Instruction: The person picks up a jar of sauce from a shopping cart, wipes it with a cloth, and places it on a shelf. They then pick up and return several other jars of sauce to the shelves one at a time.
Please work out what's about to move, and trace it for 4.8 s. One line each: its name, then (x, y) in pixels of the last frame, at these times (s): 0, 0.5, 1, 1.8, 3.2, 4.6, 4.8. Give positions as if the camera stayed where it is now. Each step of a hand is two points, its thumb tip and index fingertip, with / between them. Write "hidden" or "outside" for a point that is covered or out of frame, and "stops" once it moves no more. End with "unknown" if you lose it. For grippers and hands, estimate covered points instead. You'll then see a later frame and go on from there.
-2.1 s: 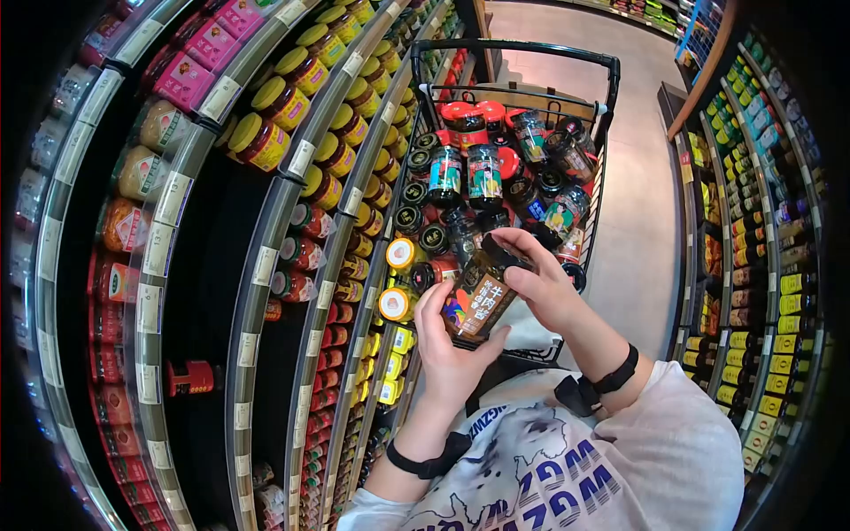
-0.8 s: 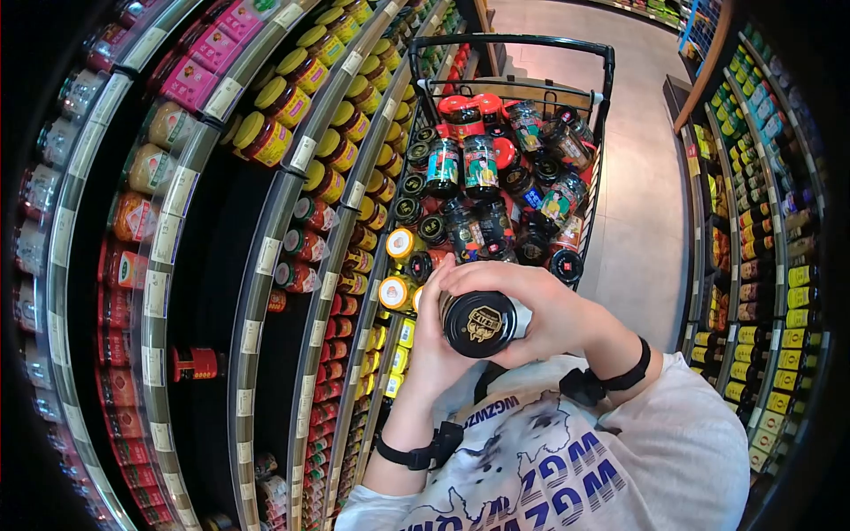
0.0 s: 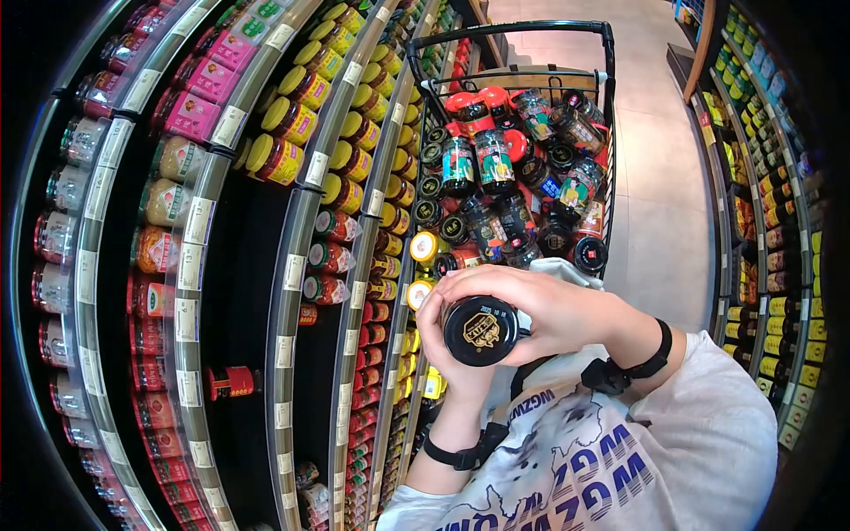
black-lidded beef sauce jar with orange label: (479, 331) (489, 283) (506, 291) (508, 289) (475, 270) (432, 317) (435, 316)
left hand: (498, 315)/(440, 293) (516, 323)/(442, 285) (520, 329)/(469, 305) (504, 327)/(510, 331) (490, 318)/(443, 274) (399, 348)/(443, 322) (397, 341)/(451, 324)
right hand: (491, 361)/(451, 296) (498, 266)/(481, 228) (534, 258)/(473, 228) (547, 251)/(461, 237) (502, 223)/(492, 223) (419, 297)/(421, 275) (411, 297)/(421, 280)

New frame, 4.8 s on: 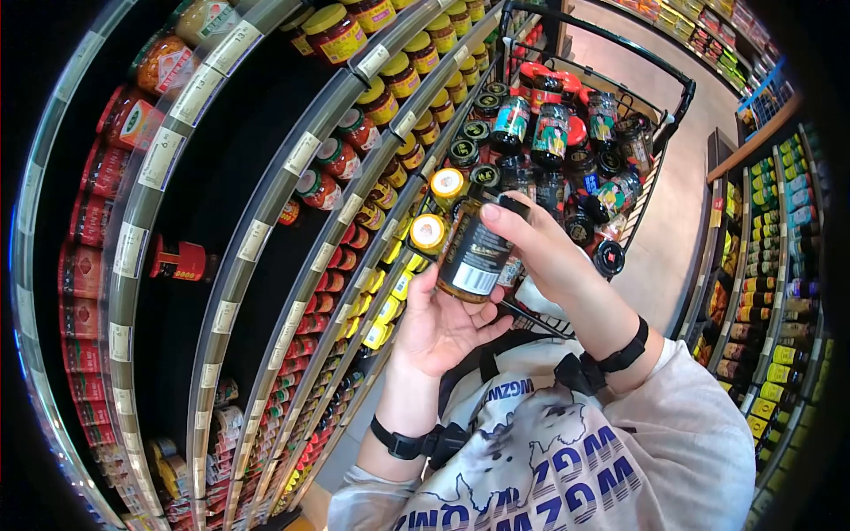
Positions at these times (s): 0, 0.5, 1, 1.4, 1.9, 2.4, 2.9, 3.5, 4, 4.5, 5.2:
black-lidded beef sauce jar with orange label: (481, 247) (509, 247) (475, 261) (353, 334) (305, 386) (299, 406) (269, 410) (280, 397) (272, 407) (229, 415) (230, 371)
left hand: (420, 262)/(484, 265) (432, 256)/(505, 264) (419, 267)/(482, 269) (378, 315)/(425, 306) (337, 371)/(368, 360) (333, 398)/(357, 379) (311, 405)/(331, 380) (314, 395)/(336, 371) (308, 406)/(325, 381) (287, 414)/(276, 396) (255, 381)/(237, 372)
right hand: (485, 211)/(476, 204) (498, 204)/(496, 203) (470, 215)/(477, 208) (395, 270)/(405, 245) (327, 349)/(336, 327) (318, 378)/(329, 352) (292, 384)/(303, 360) (301, 374)/(312, 351) (296, 382)/(308, 360) (263, 407)/(260, 376) (253, 360)/(249, 343)

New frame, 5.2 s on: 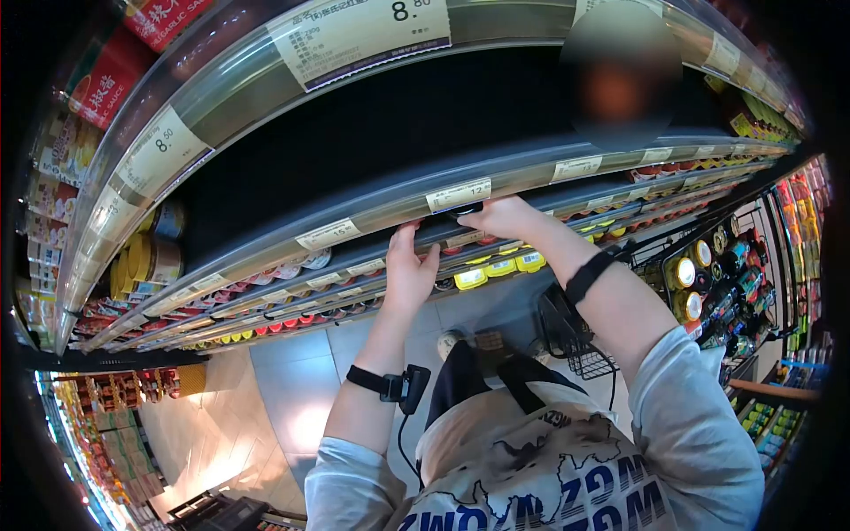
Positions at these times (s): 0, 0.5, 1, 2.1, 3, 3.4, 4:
black-lidded beef sauce jar with orange label: (462, 214) (435, 226) (437, 223) (456, 210) stops
black-lidded beef sauce jar with orange label: hidden hidden hidden (745, 309) (731, 285) (741, 289) (762, 345)
left hand: (437, 246)/(422, 215) (455, 228)/(437, 198) (449, 226)/(434, 207) (687, 342)/(694, 330) (701, 338)/(708, 326) (699, 336)/(705, 324) (736, 344)/(750, 315)
right hand: (461, 221)/(464, 197) (443, 216)/(444, 204) (460, 221)/(463, 188) (736, 333)/(748, 327) (716, 292)/(731, 290) (723, 299)/(740, 290) (763, 352)/(785, 333)

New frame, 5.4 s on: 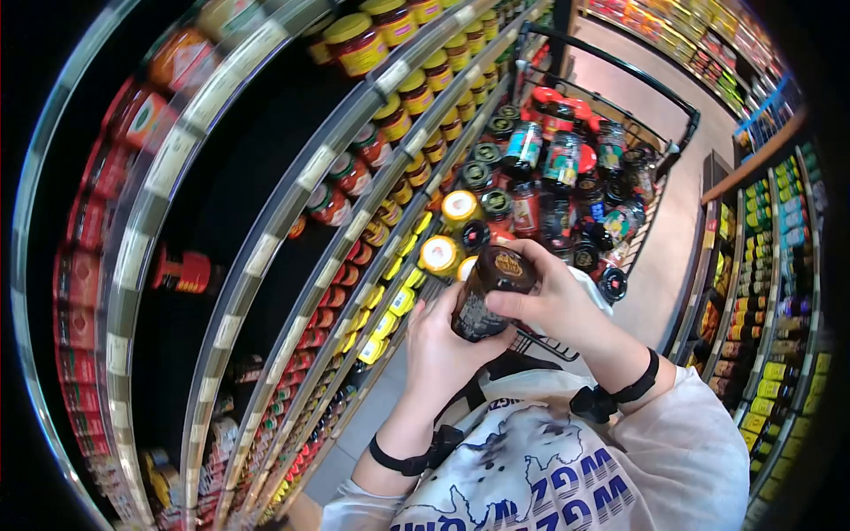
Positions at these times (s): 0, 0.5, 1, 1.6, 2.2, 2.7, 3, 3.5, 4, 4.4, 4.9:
black-lidded beef sauce jar with orange label: (493, 291) (296, 391) (258, 393) (243, 378) (243, 370) (247, 360) (254, 353) (253, 348) stops
white cloth: (591, 292) (591, 292) (591, 292) (591, 292) (591, 292) (591, 292) (591, 292) (591, 292) (591, 292) (584, 311) (564, 292)
left hand: (509, 333)/(470, 282) (294, 414)/(332, 378) (272, 422)/(277, 390) (250, 385)/(230, 377) (247, 380)/(236, 372) (251, 380)/(239, 372) (253, 377)/(239, 374) (243, 367)/(235, 362) (273, 386)/(246, 375) (388, 344)/(384, 324) (512, 340)/(524, 320)
right hand: (486, 302)/(494, 255) (285, 379)/(295, 348) (251, 414)/(250, 376) (248, 369)/(237, 345) (246, 373)/(246, 350) (248, 350)/(248, 340) (261, 363)/(250, 331) (242, 355)/(232, 339) (391, 345)/(384, 325) (550, 324)/(571, 302) (523, 338)/(528, 325)

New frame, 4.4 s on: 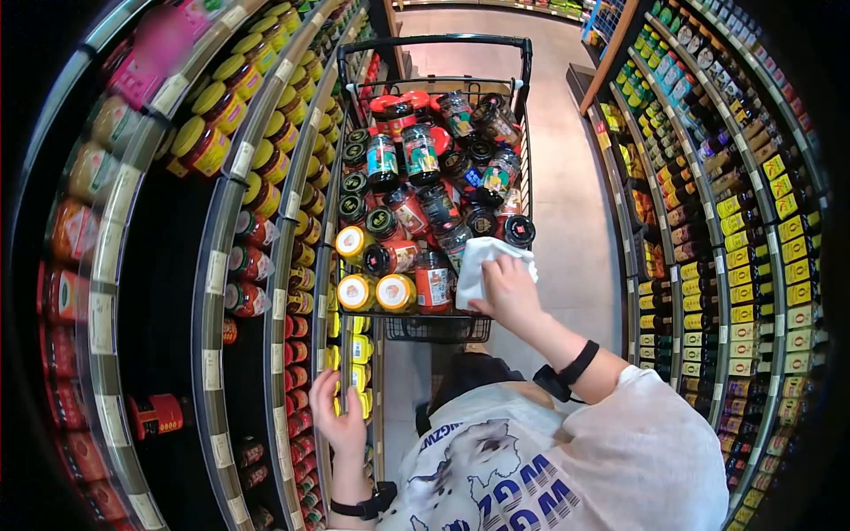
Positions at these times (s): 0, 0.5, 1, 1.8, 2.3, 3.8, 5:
teal-label sauce jar with red logo on lid: (454, 243) (454, 243) (447, 231) (486, 241) (454, 260) (408, 282) outside
white cloth: (491, 269) (457, 280) (458, 292) (461, 277) stops
left hand: (350, 390)/(336, 375) (452, 329)/(452, 306) (471, 326)/(469, 293) (474, 283)/(448, 232) (464, 265)/(422, 234) (451, 308)/(426, 280) outside
right hand: (480, 296)/(487, 268) (462, 321)/(459, 308) (436, 244)/(463, 221) (490, 232)/(472, 205) (451, 278)/(455, 210) (399, 230)/(404, 254) outside

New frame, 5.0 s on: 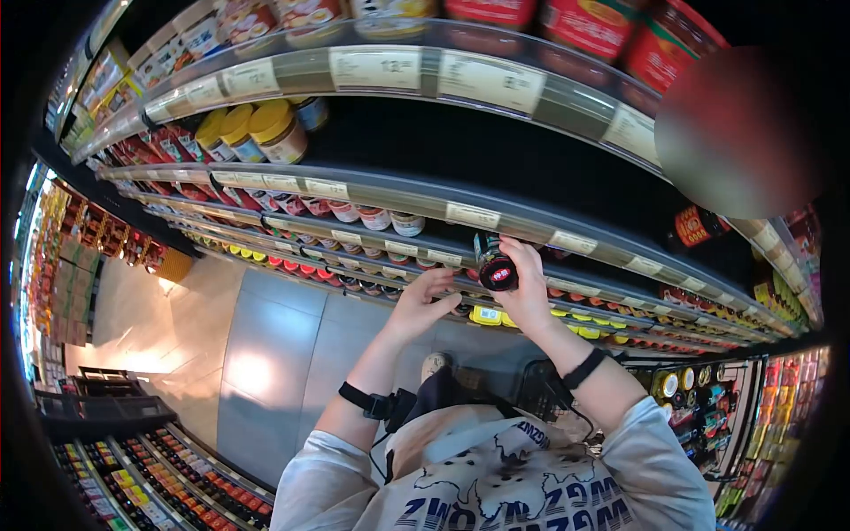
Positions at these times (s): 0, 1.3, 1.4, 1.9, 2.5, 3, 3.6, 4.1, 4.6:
teal-label sauce jar with red logo on lid: (495, 265) hidden hidden hidden hidden (478, 220) (478, 220) (470, 222) (479, 224)
left hand: (458, 300)/(451, 272) (460, 246)/(450, 215) (459, 252)/(449, 221) (540, 333)/(543, 313) (638, 426)/(646, 413) (589, 379)/(590, 360) (460, 254)/(428, 221) (462, 234)/(431, 205) (459, 217)/(441, 201)
right hand: (488, 282)/(504, 245) (484, 218)/(495, 211) (483, 221)/(493, 215) (577, 362)/(581, 338) (667, 473)/(674, 463) (645, 410)/(652, 388) (484, 264)/(505, 222) (469, 223)/(485, 201) (472, 209)/(488, 191)

